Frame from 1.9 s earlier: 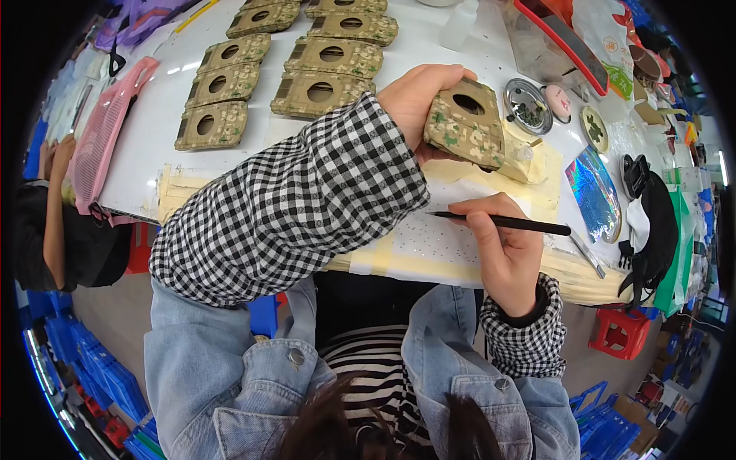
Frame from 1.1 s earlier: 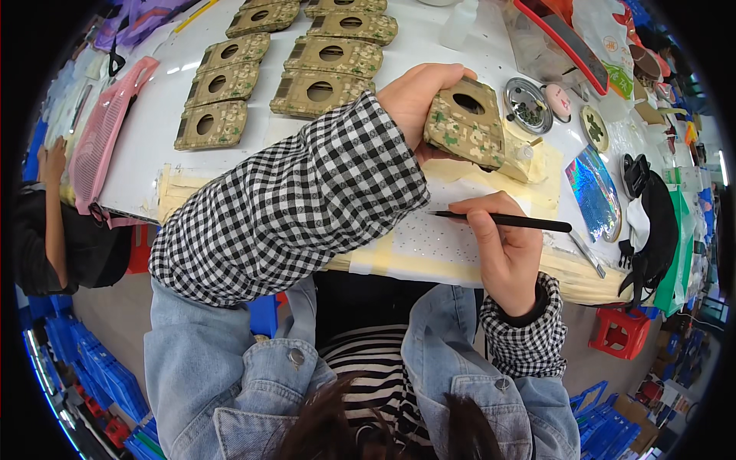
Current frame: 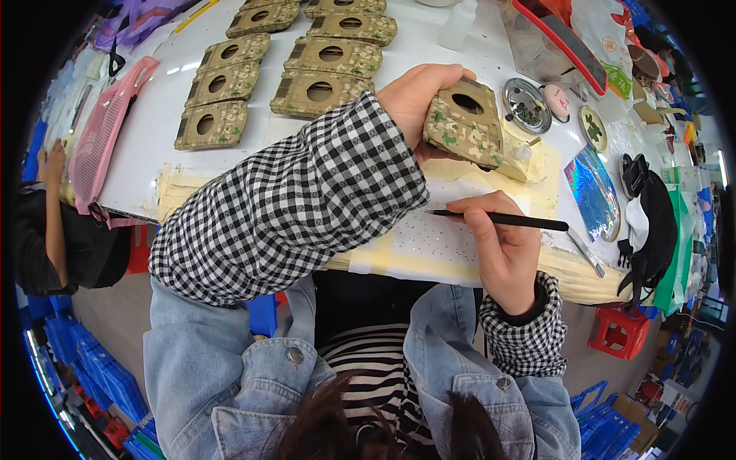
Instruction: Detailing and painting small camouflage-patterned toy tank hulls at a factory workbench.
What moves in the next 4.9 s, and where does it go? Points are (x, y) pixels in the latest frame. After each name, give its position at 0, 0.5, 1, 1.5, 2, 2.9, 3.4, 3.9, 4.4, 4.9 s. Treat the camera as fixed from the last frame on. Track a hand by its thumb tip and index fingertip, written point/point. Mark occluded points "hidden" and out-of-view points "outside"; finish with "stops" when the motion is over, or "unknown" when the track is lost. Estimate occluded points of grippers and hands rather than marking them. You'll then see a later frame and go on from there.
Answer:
camouflage toy tank hull: (463, 121) (464, 121) (464, 120) (464, 120) (463, 117) (480, 141) (478, 147) (478, 146) (477, 146) (472, 122)
black tweezers: (499, 219) (500, 219) (502, 219) (503, 219) (505, 219) (618, 203) (602, 193) (599, 192) (602, 188) (615, 177)
left hand: (455, 69)/(474, 81) (454, 70)/(472, 81) (454, 69)/(473, 81) (453, 69)/(473, 81) (452, 67)/(471, 78) (473, 93)/(497, 117) (474, 93)/(500, 126) (473, 94)/(500, 127) (473, 92)/(500, 125) (456, 83)/(487, 105)

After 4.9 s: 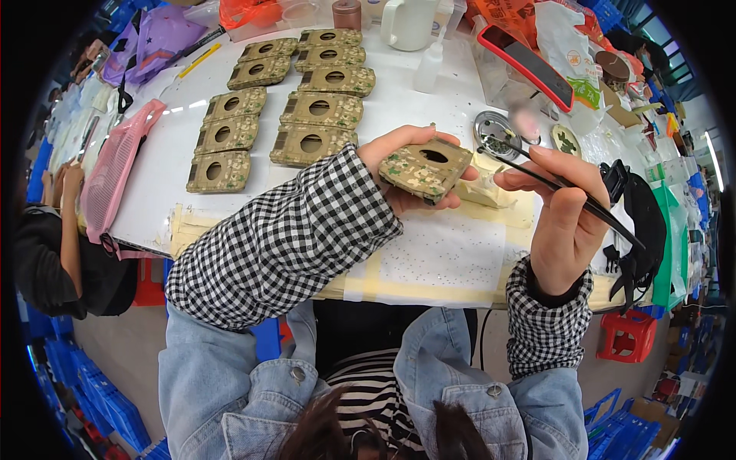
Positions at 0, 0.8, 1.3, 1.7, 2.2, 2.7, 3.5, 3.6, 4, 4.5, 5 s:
camouflage toy tank hull: (425, 168) (439, 159) (441, 158) (380, 154) (155, 189) (165, 184) (162, 190) stops
camouflage toy tank hull: (219, 171) (219, 171) (219, 171) (219, 171) (219, 171) (219, 171) (469, 177) (497, 145) (437, 111) (420, 123) (424, 128)
black tweezers: (563, 191) (531, 197) (554, 203) (577, 207) (576, 214) (578, 213) (576, 230) (598, 217) (595, 184) (538, 193) (535, 193)
left hand: (426, 127)/(456, 143) (407, 97)/(428, 120) (412, 97)/(432, 116) (339, 124)/(362, 96) (164, 183)/(134, 196) (212, 198)/(197, 175) (445, 218)/(472, 130) (485, 200)/(475, 80) (429, 83)/(453, 91) (403, 90)/(434, 99) (406, 91)/(435, 99)
right hand: (580, 193)/(539, 147) (516, 200)/(516, 143) (554, 201)/(535, 146) (594, 201)/(563, 149) (595, 210)/(562, 154) (596, 207)/(562, 152) (493, 237)/(551, 213) (516, 210)/(574, 191) (561, 151)/(569, 147) (507, 177)/(515, 154) (507, 177)/(511, 164)

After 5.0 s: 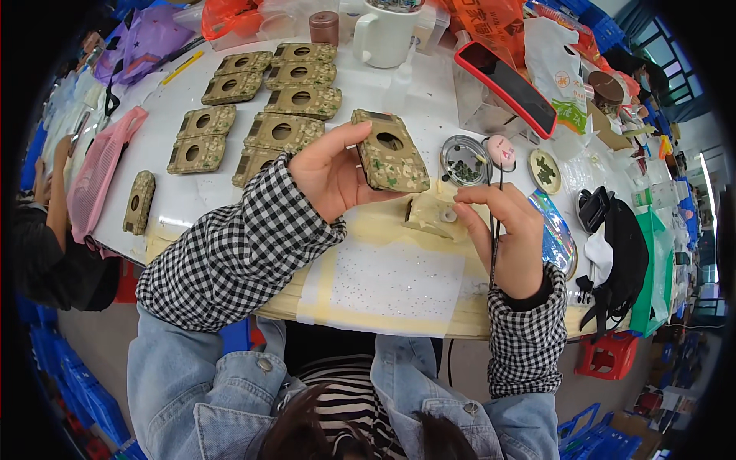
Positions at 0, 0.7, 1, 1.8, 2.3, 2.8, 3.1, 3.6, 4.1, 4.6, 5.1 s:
camouflage toy tank hull: (390, 151) (416, 196) (416, 198) (415, 198) (406, 183) (408, 189) (411, 195) (408, 185) (406, 175) (413, 159) (415, 158)
black tweezers: (496, 228) (537, 253) (515, 252) (507, 251) (508, 253) (533, 254) (505, 245) (502, 244) (495, 235) (482, 306) (425, 295)
thin glue applicator stick: (453, 206) (482, 225) (458, 228) (452, 227) (476, 205) (480, 222) (450, 216) (447, 216) (459, 204) hidden hidden
left hand: (363, 118)/(398, 124) (402, 162)/(423, 149) (404, 166)/(424, 152) (402, 166)/(423, 154) (391, 150)/(410, 144) (394, 155)/(414, 148) (397, 161)/(419, 155) unknown
right hand: (467, 209)/(472, 197) (506, 236)/(509, 217) (483, 232)/(484, 216) (471, 231)/(476, 219) (493, 201)/(499, 201) (501, 218)/(504, 209) (475, 213)/(474, 206) (473, 215)/(471, 207) (475, 200)/(484, 196) (494, 361)/(491, 251) (394, 296)/(394, 283)

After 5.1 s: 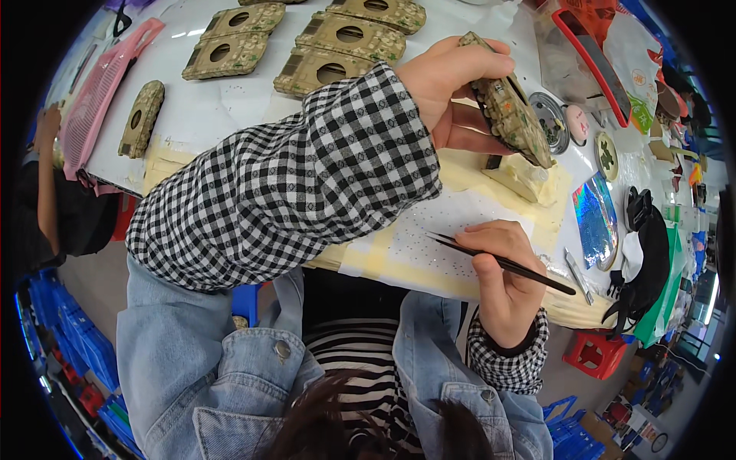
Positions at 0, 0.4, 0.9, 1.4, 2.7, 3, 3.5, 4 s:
black tweezers: (503, 261) (499, 250) (500, 250) (500, 248) (501, 247) (501, 247) (502, 247) (507, 246)
right hand: (466, 256)/(468, 240) (465, 242)/(463, 231) (465, 241)/(463, 231) (466, 238)/(461, 230) (467, 239)/(463, 231) (468, 239)/(462, 230) (470, 237)/(463, 231) (484, 234)/(469, 232)

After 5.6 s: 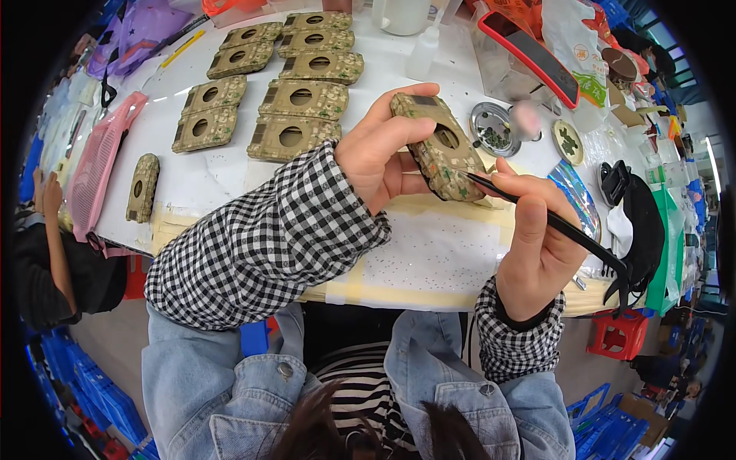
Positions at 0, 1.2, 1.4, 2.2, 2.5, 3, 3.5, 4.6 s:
camouflage toy tank hull: hidden (442, 141) (443, 140) (437, 146) (441, 151) (444, 161) hidden (436, 146)
black tweezers: (550, 217) (570, 218) (574, 224) (527, 209) (591, 243) (548, 218) (547, 217) (557, 258)
thin glue applicator stick: hidden hidden hidden (492, 174) (540, 182) (494, 170) (492, 170) (491, 183)
right hand: (518, 194)/(503, 178) (578, 220)/(552, 174) (568, 215)/(555, 178) (506, 177)/(515, 170) (559, 188)/(566, 177) (521, 172)/(515, 165) (520, 171)/(513, 164) (555, 260)/(550, 204)

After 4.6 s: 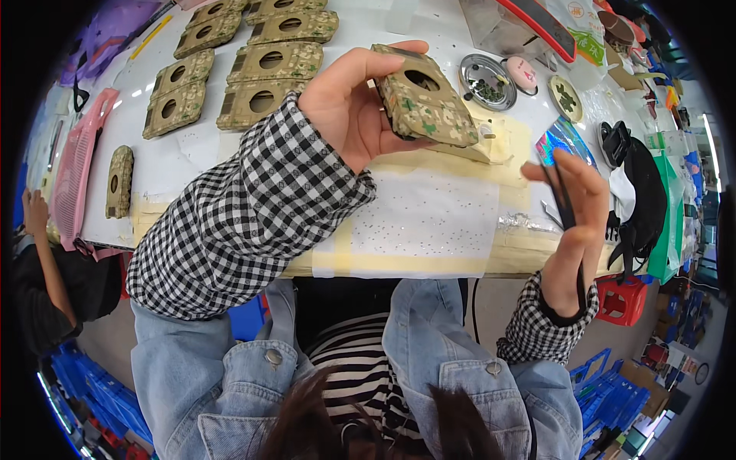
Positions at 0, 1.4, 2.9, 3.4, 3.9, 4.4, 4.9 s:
black tweezers: (567, 219) (520, 237) (526, 235) (524, 235) (524, 240) (527, 236) (565, 207)
right hand: (567, 220)/(555, 158) (494, 231)/(494, 232) (504, 228)/(500, 230) (501, 229)/(499, 229) (496, 238)/(496, 233) (505, 230)/(501, 230) (559, 196)/(544, 199)

